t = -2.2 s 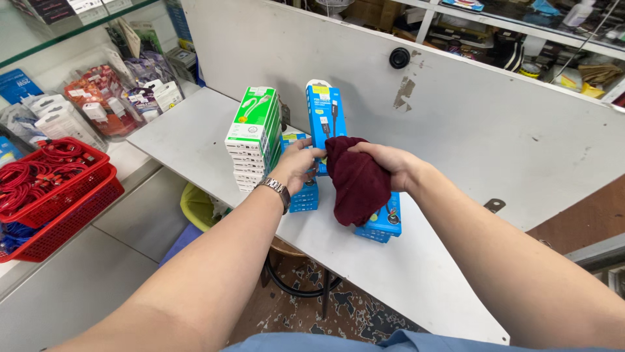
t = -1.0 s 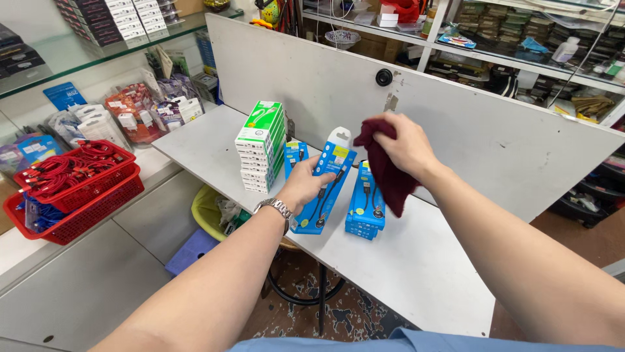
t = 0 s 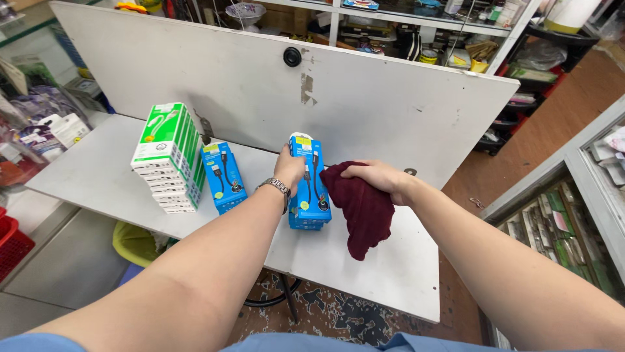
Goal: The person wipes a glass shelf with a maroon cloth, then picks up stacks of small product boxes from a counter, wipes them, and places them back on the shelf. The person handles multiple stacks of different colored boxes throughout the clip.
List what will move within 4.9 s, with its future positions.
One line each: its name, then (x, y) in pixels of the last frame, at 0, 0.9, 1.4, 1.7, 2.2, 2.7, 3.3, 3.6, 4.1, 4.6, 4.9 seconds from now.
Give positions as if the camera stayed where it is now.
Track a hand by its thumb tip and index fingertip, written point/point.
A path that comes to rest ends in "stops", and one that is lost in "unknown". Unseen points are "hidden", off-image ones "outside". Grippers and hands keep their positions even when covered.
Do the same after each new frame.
maroon cloth: (362, 207) (284, 179) (298, 188) (297, 125) (337, 147) (327, 147) (362, 202) (369, 196) (335, 176) (285, 179) (274, 182)
blue USB cable box: (310, 179) (311, 193) (311, 193) (311, 193) (311, 193) (311, 193) (311, 193) hidden hidden hidden hidden
blue USB cable box: (224, 174) (221, 153) (250, 150) (251, 180) (272, 195) (287, 199) (286, 146) (308, 179) (310, 197) stops
blue USB cable box: hidden hidden (220, 185) (220, 185) (220, 185) (220, 185) (220, 185) (220, 185) (228, 167) (222, 158) (205, 171)
left hand: (302, 158)/(289, 144) (253, 175)/(202, 157) (242, 114)/(241, 112) (268, 140)/(261, 126) (285, 153)/(272, 125) (301, 154)/(293, 129) (269, 110)/(260, 101) (300, 145)/(288, 134) (263, 177)/(229, 172) (264, 183)/(225, 166) (229, 156)/(235, 146)
right hand: (345, 174)/(341, 175) (271, 143)/(268, 154) (275, 150)/(269, 156) (289, 106)/(278, 85) (327, 118)/(318, 98) (319, 126)/(310, 107) (346, 166)/(340, 164) (356, 159)/(353, 163) (321, 142)/(322, 150) (270, 144)/(269, 159) (249, 150)/(248, 161)

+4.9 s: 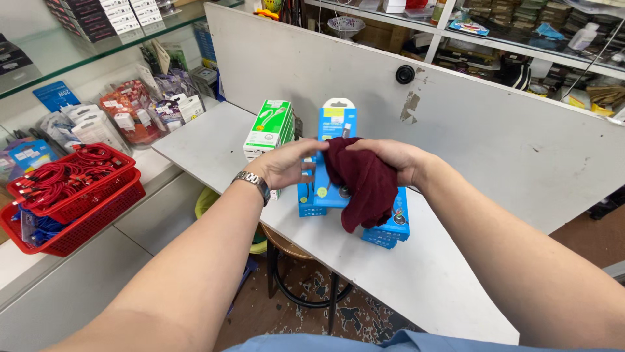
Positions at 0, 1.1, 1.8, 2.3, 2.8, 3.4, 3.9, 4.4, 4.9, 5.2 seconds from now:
maroon cloth: (363, 183) (406, 173) (428, 210) (437, 207) (329, 194) (322, 204) (332, 180) (389, 148) (363, 155) (383, 147)
blue USB cable box: (335, 154) (352, 197) (375, 164) (390, 200) stops
blue USB cable box: (308, 184) (308, 184) (308, 184) (308, 184) (308, 184) (306, 155) (311, 131) (356, 182) (335, 195) (328, 180)
left hand: (328, 149)/(329, 142) (370, 150)/(374, 128) (357, 120)/(350, 109) (372, 146)/(355, 134) (293, 179)/(298, 185) (312, 171)/(315, 179) (309, 130)/(313, 139) (362, 150)/(358, 145) (340, 155)/(332, 150) (331, 151)/(324, 148)
right hand: (349, 147)/(341, 158) (393, 138)/(393, 126) (415, 173)/(410, 172) (431, 168)/(429, 174) (327, 162)/(322, 171) (319, 178)/(316, 186) (335, 151)/(331, 159) (385, 125)/(385, 104) (363, 127)/(354, 106) (369, 125)/(362, 106)

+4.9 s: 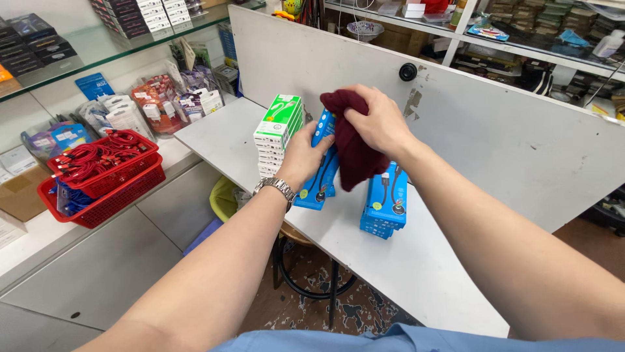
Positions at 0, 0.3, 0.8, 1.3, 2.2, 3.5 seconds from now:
maroon cloth: (355, 139) (374, 132) (416, 168) (392, 148) (322, 199) (370, 120)
blue USB cable box: (320, 164) (316, 152) (376, 151) (381, 173) stops
blue USB cable box: hidden (324, 162) (324, 162) (324, 162) (293, 125) (235, 49)
left hand: (335, 138)/(328, 135) (327, 135)/(321, 132) (376, 124)/(362, 110) (347, 147)/(333, 142) (313, 162)/(321, 177) (319, 116)/(319, 101)
right hand: (355, 112)/(349, 93) (362, 111)/(357, 94) (413, 126)/(406, 135) (387, 112)/(382, 122) (326, 176)/(321, 181) (379, 89)/(371, 73)

